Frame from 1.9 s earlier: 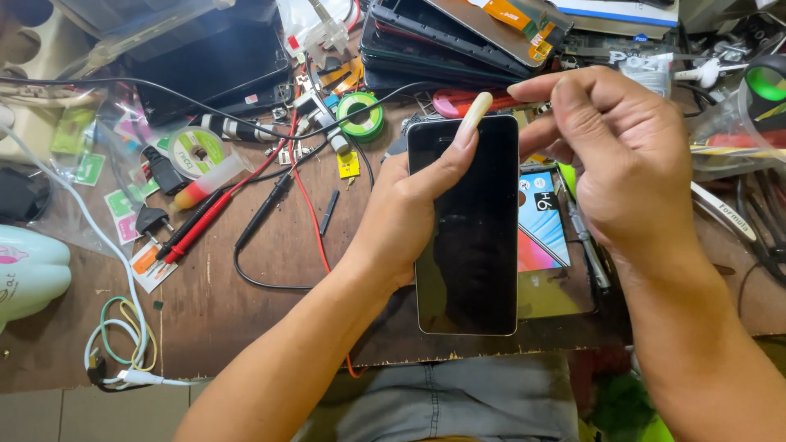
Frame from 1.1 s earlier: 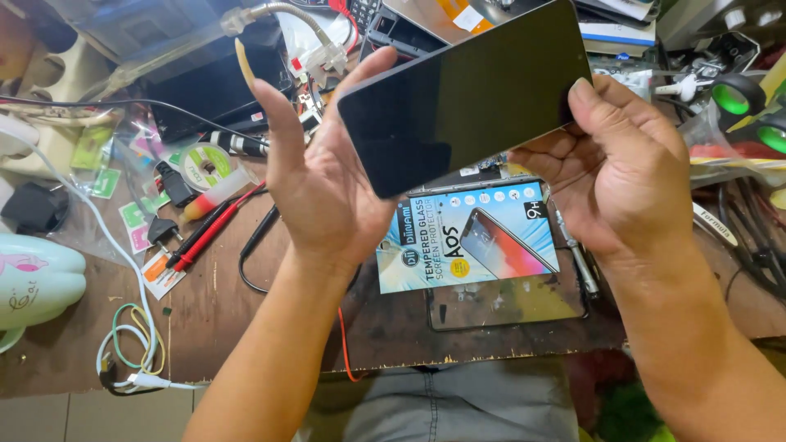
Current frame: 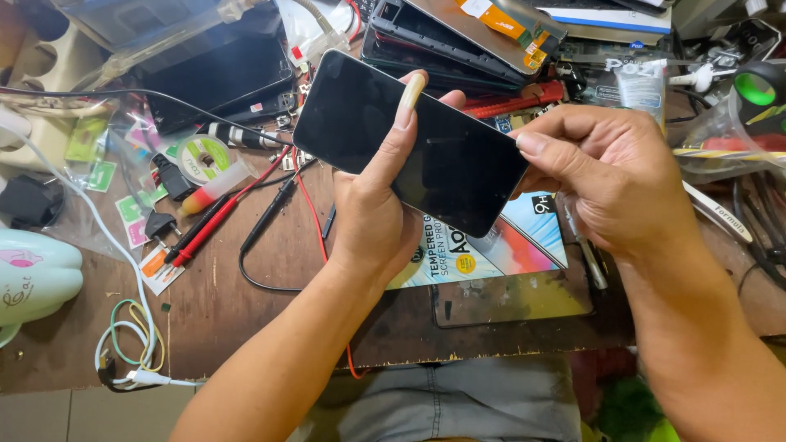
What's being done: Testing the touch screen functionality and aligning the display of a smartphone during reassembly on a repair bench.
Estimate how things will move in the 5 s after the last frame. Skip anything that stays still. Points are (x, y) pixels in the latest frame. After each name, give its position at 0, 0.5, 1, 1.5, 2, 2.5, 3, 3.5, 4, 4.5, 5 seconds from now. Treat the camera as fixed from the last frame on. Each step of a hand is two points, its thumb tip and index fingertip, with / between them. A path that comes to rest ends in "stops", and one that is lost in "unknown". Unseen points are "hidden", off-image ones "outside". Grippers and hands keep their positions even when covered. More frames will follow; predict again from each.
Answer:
black-screen smartphone: (411, 145) (440, 163) (443, 160) (443, 165) (492, 209) (383, 132) (390, 138) (386, 139) (390, 140) stops
left hand: (406, 115)/(419, 74) (451, 139)/(459, 101) (449, 132)/(469, 102) (463, 144)/(472, 108) (537, 208)/(532, 191) (348, 93)/(380, 68) (361, 99)/(391, 76) (355, 96)/(385, 81) (358, 101)/(388, 82) (354, 103)/(390, 83) (358, 99)/(398, 87)
right hand: (522, 140)/(511, 148) (494, 136)/(571, 186) (497, 143)/(555, 188) (498, 144)/(562, 194) (527, 94)/(574, 176) (504, 129)/(483, 99) (494, 128)/(489, 131) (487, 141)/(478, 127) (490, 152)/(484, 129) (495, 143)/(479, 130) (525, 135)/(483, 130)

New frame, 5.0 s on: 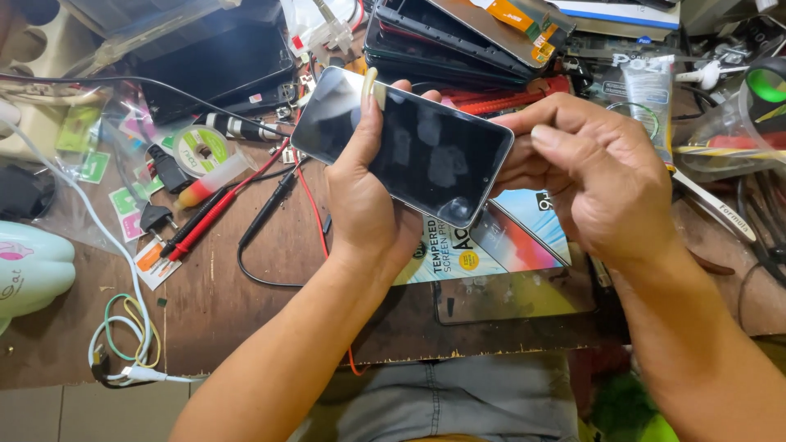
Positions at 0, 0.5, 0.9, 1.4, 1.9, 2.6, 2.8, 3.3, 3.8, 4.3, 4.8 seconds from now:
black-screen smartphone: (403, 145) (419, 146) (419, 146) (408, 134) (385, 140) (389, 146) (391, 148) (390, 145) (389, 145) (383, 142) (383, 137)
left hand: (367, 98)/(407, 85) (410, 90)/(452, 90) (413, 92)/(454, 92) (388, 83)/(431, 76) (351, 110)/(373, 74) (363, 116)/(381, 82) (364, 116)/(387, 85) (350, 110)/(382, 79) (350, 109)/(380, 78) (345, 110)/(376, 76) (351, 105)/(383, 74)
right hand: (541, 138)/(496, 132) (499, 197)/(524, 171) (496, 197)/(512, 179) (497, 201)/(535, 103) (497, 137)/(483, 97) (513, 124)/(497, 119) (513, 123)/(494, 126) (504, 145)/(496, 115) (504, 148)/(497, 125) (505, 144)/(494, 124) (505, 134)/(499, 126)

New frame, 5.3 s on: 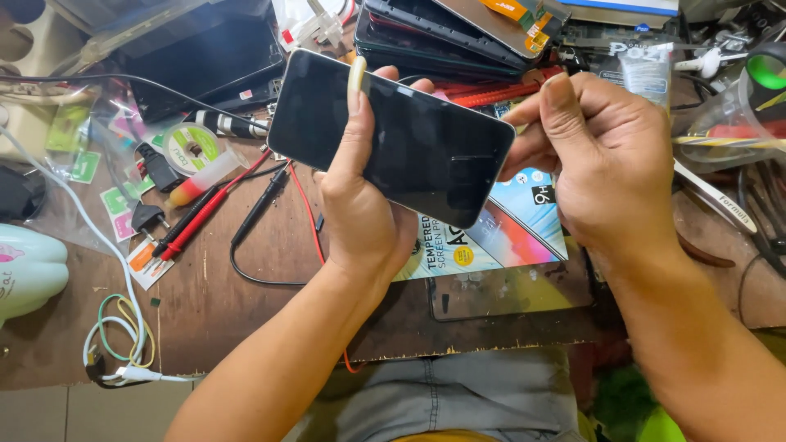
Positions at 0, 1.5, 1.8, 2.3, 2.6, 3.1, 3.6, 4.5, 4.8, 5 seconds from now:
left hand: (354, 100)/(391, 73) (341, 96)/(377, 67) (350, 98)/(394, 70) (338, 97)/(377, 72) (345, 100)/(385, 69) (360, 104)/(386, 69) (358, 103)/(390, 71) (366, 105)/(382, 65) (356, 105)/(361, 59) (382, 111)/(415, 78)
right hand: (552, 78)/(513, 119) (505, 123)/(493, 112) (528, 94)/(507, 124) (494, 128)/(477, 107) (519, 111)/(498, 117) (508, 109)/(510, 123) (503, 115)/(509, 126) (505, 111)/(515, 131) (504, 121)/(503, 125) (507, 103)/(526, 145)

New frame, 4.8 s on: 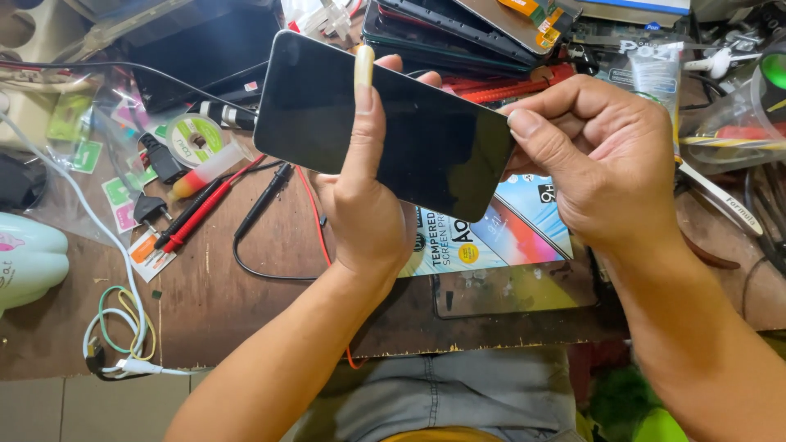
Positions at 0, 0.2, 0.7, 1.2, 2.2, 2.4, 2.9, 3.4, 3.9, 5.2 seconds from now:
black-screen smartphone: (384, 126) (402, 130) (386, 127) (387, 128) (387, 127) (385, 129) (371, 112) (375, 110) (364, 121) (483, 204)
left hand: (366, 97)/(371, 51) (392, 104)/(426, 71) (348, 86)/(380, 59) (369, 92)/(389, 57) (357, 88)/(374, 56) (357, 87)/(386, 68) (375, 97)/(371, 45) (384, 95)/(386, 45) (338, 82)/(361, 52) (507, 181)/(499, 180)
right hand: (513, 117)/(512, 121) (517, 99)/(534, 142) (524, 110)/(503, 89) (511, 113)/(516, 126) (536, 87)/(528, 91) (519, 108)/(504, 109) (511, 122)/(506, 122) (527, 120)/(523, 127) (547, 97)/(565, 76) (546, 107)/(522, 100)

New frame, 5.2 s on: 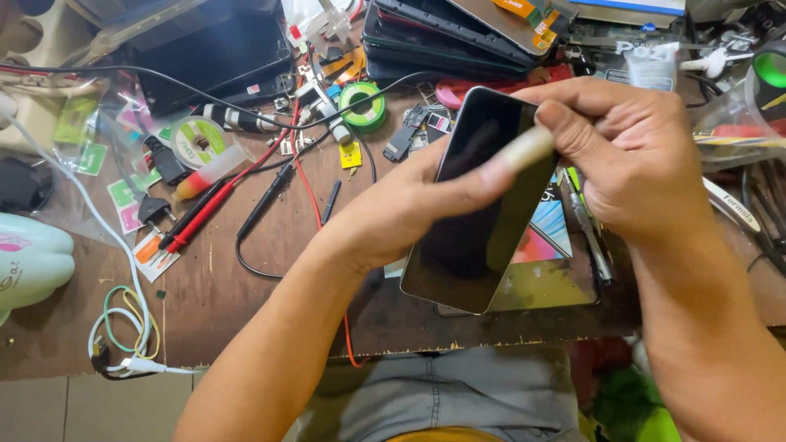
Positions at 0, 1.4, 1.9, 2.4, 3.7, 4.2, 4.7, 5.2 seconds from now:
black-screen smartphone: (480, 200) (498, 211) (494, 213) (491, 215) (483, 207) (487, 213) (488, 215) (470, 193)
left hand: (503, 177)/(496, 177) (538, 213)/(531, 194) (536, 210)/(528, 192) (533, 210)/(519, 200) (524, 197)/(531, 169) (528, 200)/(534, 177) (532, 203)/(532, 180) (505, 168)/(499, 147)
right hand: (541, 104)/(518, 99) (538, 118)/(570, 130) (544, 112)/(571, 132) (537, 113)/(572, 134) (560, 112)/(551, 109) (552, 114)/(548, 114) (542, 112)/(551, 122) (564, 90)/(549, 81)

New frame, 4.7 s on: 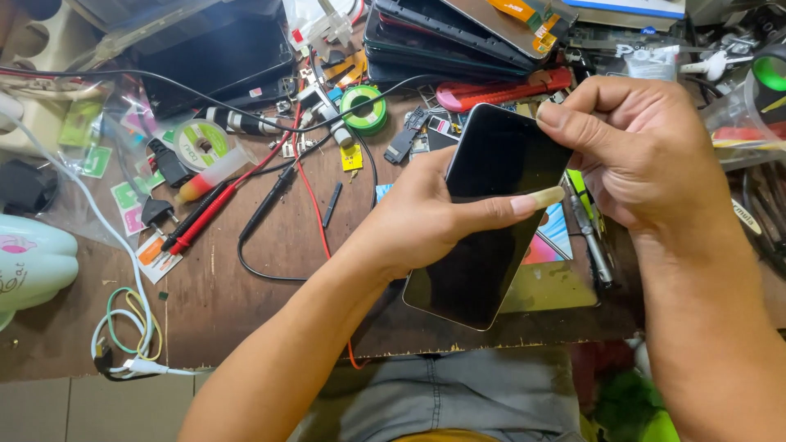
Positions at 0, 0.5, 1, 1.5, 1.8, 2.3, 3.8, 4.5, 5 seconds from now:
black-screen smartphone: (489, 217) (471, 196) (479, 206) (480, 207) (483, 209) (477, 201) (410, 119) (412, 109) (405, 101)
left hand: (533, 205)/(533, 183) (505, 171)/(500, 150) (520, 191)/(511, 174) (519, 190)/(506, 179) (524, 194)/(508, 183) (522, 184)/(521, 152) (322, 65)/(443, 42) (323, 65)/(450, 38) (325, 54)/(456, 58)
right hand: (543, 115)/(552, 125) (564, 93)/(549, 85) (542, 104)/(546, 125) (540, 98)/(551, 124) (551, 92)/(564, 134) (543, 92)/(551, 126) (473, 209)/(475, 153) (454, 225)/(489, 161) (454, 269)/(470, 202)

